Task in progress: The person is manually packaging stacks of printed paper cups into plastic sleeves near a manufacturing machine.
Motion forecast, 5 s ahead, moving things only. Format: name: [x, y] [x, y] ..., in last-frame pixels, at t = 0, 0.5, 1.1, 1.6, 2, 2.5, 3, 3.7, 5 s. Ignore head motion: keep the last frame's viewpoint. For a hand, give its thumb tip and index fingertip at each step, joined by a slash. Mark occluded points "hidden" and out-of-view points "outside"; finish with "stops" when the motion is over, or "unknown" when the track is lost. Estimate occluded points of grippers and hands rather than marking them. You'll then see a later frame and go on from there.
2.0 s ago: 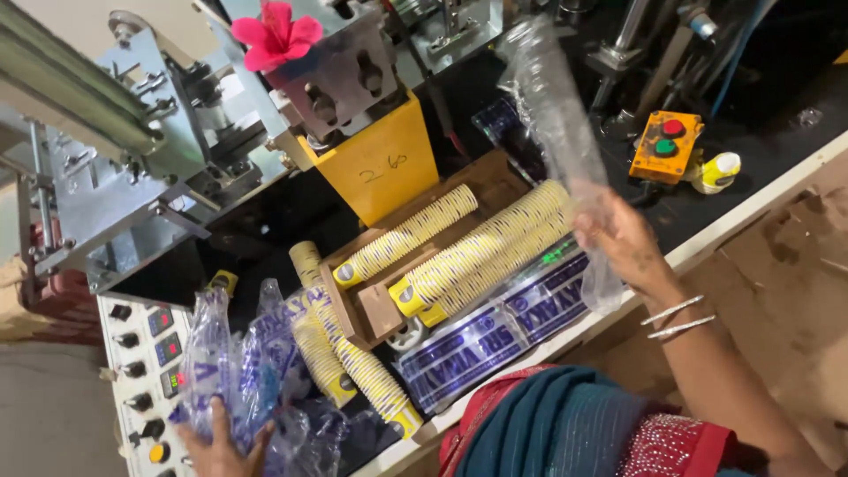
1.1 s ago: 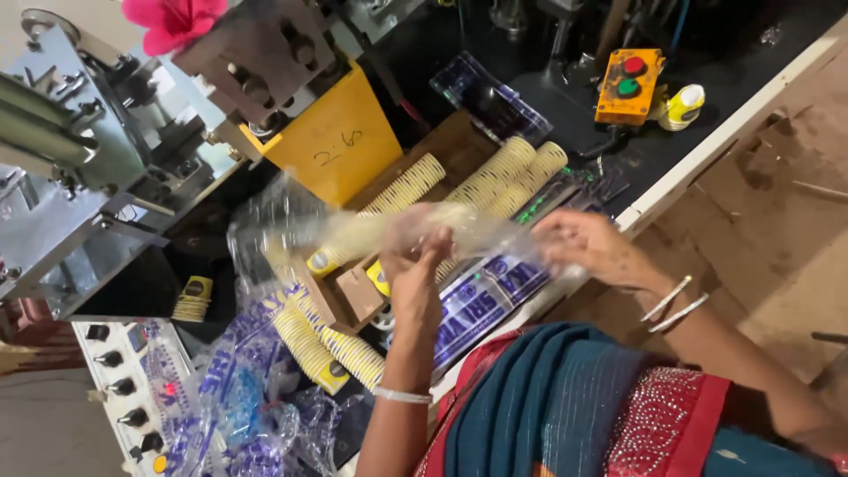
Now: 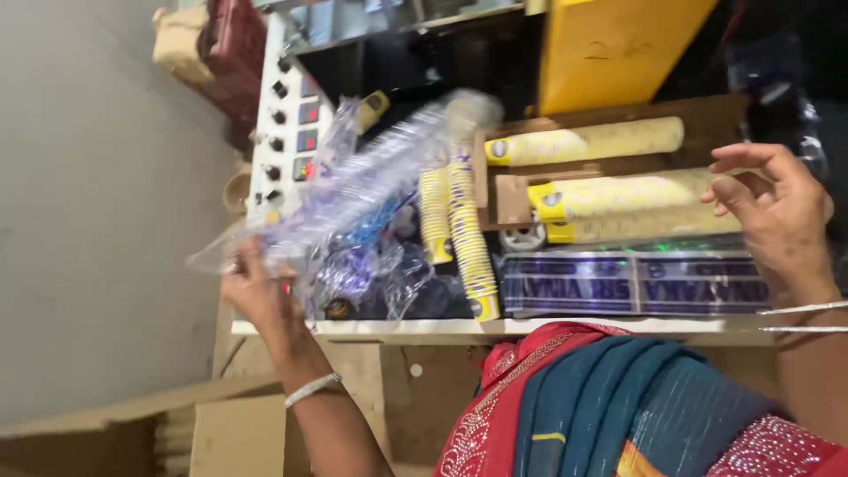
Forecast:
clear plastic sleeve: [347, 188] [313, 223] [269, 258] [273, 274] hidden hidden hidden hidden hidden
purple-printed plastic sleeve: hidden hidden hidden [393, 176] [491, 99] [568, 142] [603, 162] [583, 212] [551, 44]
stack of yellow paper cups: [586, 142] [586, 142] [586, 142] [586, 142] [586, 142] [586, 142] [586, 142] [586, 142] [618, 223]
left hand: [256, 241]/[266, 245] [267, 287]/[263, 286] [249, 312]/[204, 312] [394, 225]/[359, 175] [404, 217]/[356, 164] [397, 124]/[404, 124] [484, 146]/[462, 95] [499, 149]/[496, 161] [524, 3]/[514, 10]
right hand: [705, 183]/[713, 164] [361, 169]/[319, 161] [291, 202]/[252, 185] [411, 146]/[398, 145] [650, 64]/[611, 43] [741, 132]/[727, 146] [792, 175]/[776, 152] [628, 164]/[635, 112] [637, 145]/[580, 141]

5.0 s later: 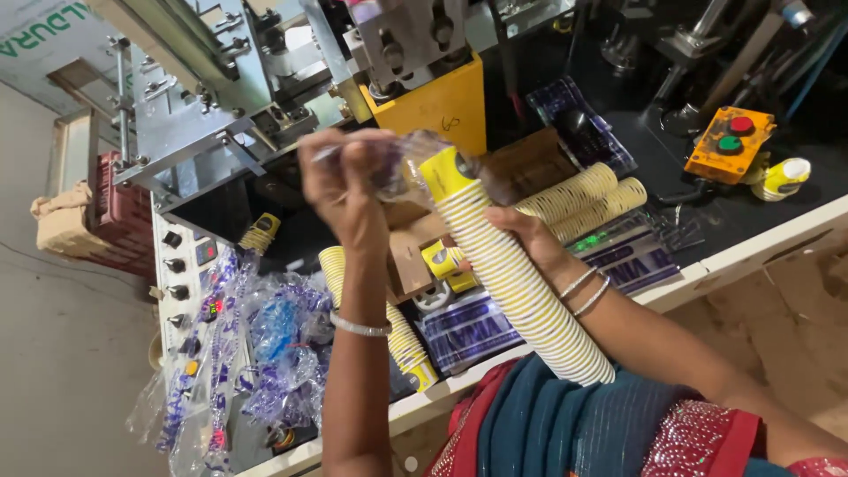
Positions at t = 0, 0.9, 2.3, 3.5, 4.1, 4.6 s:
purple-printed plastic sleeve: [391, 166] [396, 213] [483, 267] [417, 323] [411, 318] [437, 330]
stack of yellow paper cups: [514, 272] [468, 305] [496, 280] [451, 349] [430, 326] [443, 320]
left hand: [355, 145]/[351, 150] [357, 227]/[358, 225] [531, 306]/[528, 305] [347, 281]/[334, 253] [319, 261]/[340, 274] [414, 358]/[426, 366]
right hand: [495, 212]/[454, 218] [423, 251]/[393, 265] [586, 321]/[591, 306] [458, 276]/[452, 252] [418, 236]/[404, 247] [401, 233]/[396, 243]

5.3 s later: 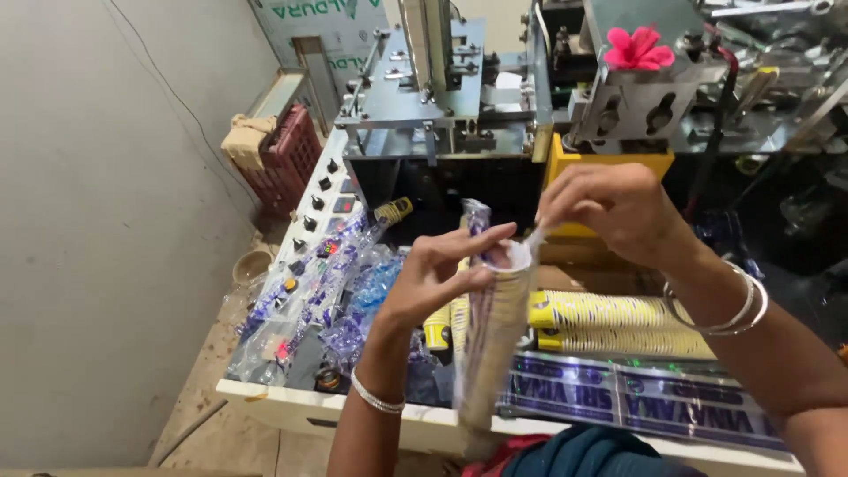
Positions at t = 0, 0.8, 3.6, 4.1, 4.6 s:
purple-printed plastic sleeve: [490, 325] [529, 302] hidden hidden hidden
stack of yellow paper cups: [493, 331] [531, 304] hidden hidden hidden
stack of yellow paper cups: hidden hidden hidden [582, 256] [570, 240]
left hand: [493, 265]/[505, 239] [527, 304]/[502, 303] unknown
right hand: [541, 219]/[540, 216] [538, 314]/[533, 289] unknown

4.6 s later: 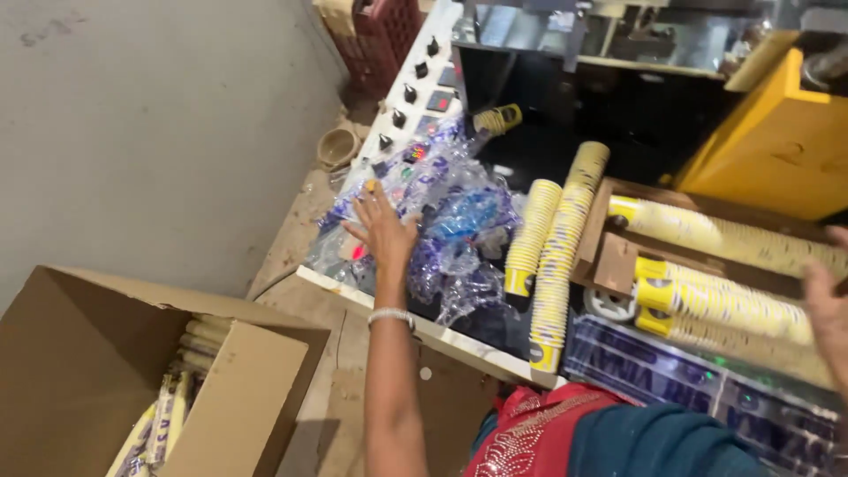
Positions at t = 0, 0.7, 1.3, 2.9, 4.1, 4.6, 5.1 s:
purple-printed plastic sleeve: hidden [528, 272] [536, 330] outside [598, 226] [470, 211] [469, 226]
crumpled pile of plastic sleeves: [444, 225] [444, 225] [444, 225] [480, 238] [419, 270] stops
left hand: [397, 218]/[376, 187] [424, 203]/[424, 185] [380, 207]/[376, 194] [477, 270]/[488, 251] [485, 251]/[482, 245] [392, 236]/[390, 239] [418, 237]/[409, 242]

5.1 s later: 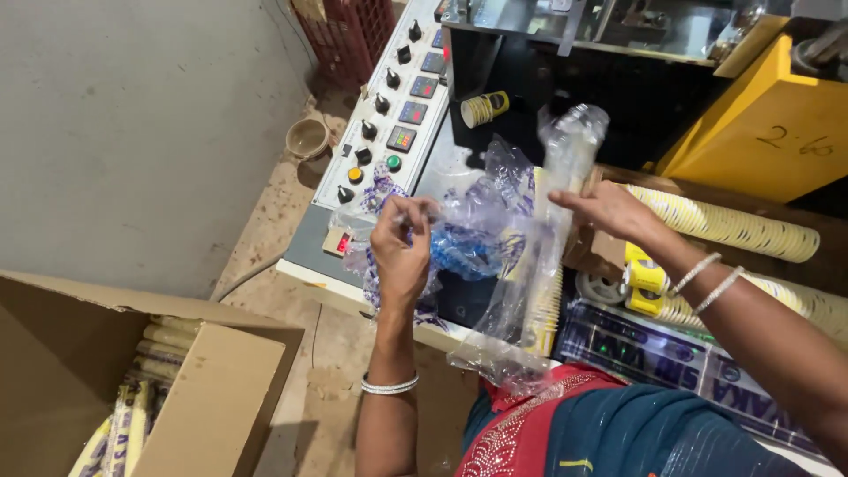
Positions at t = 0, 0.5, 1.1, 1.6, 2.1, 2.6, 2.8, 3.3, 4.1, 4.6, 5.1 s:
stack of yellow paper cups: [716, 223] [716, 223] [716, 223] [716, 223] [716, 223] [716, 223] [716, 223] [716, 223] [711, 241] [840, 255] [756, 368]
purple-printed plastic sleeve: [484, 205] [522, 252] [645, 237] [799, 223] [805, 270] [847, 298] [845, 323] [688, 340] [648, 353] [655, 289] [625, 238]
left hand: [426, 217]/[418, 222] [525, 248]/[497, 243] [482, 231]/[481, 237] [491, 166]/[493, 157] [684, 279]/[692, 251] [614, 256]/[597, 241] [620, 192]/[632, 191] [616, 187]/[612, 201] [596, 242]/[580, 242] [619, 185]/[620, 180] [647, 191]/[655, 181]
right hand: [558, 198]/[582, 219] [525, 270]/[515, 242] [779, 209]/[786, 226] outside outside outside outside outside [754, 278]/[763, 249] [826, 338]/[795, 315] [748, 287]/[685, 266]

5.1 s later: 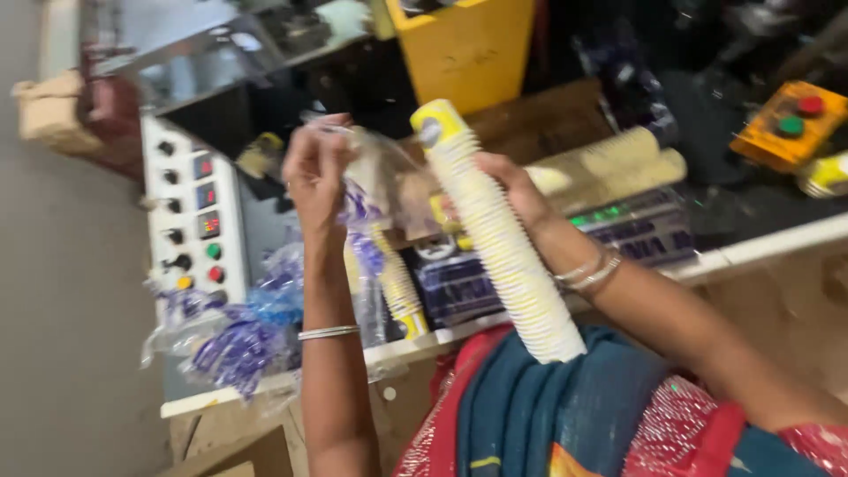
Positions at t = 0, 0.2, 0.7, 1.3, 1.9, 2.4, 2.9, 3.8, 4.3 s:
stack of yellow paper cups: [493, 232] [484, 258] [463, 259] [492, 254] [489, 217] [212, 395] [392, 295] [463, 283] [471, 294]
purple-printed plastic sleeve: [371, 186] [366, 184] [397, 165] [448, 201] [506, 206] [284, 333] [410, 248] [460, 258] [476, 273]
left hand: [348, 139]/[354, 123] [307, 159]/[312, 166] [404, 213]/[398, 209] [495, 301]/[483, 298] [508, 162]/[489, 170] [482, 139]/[455, 158] [398, 297]/[304, 159] [388, 211]/[425, 245] [430, 324]/[423, 322]
right hand: [479, 155]/[440, 168] [461, 177]/[416, 192] [420, 191]/[402, 197] [541, 298]/[518, 281] [546, 238]/[565, 194] [488, 304]/[464, 162] [450, 222]/[428, 191] [468, 226]/[439, 226] [466, 244]/[442, 222]

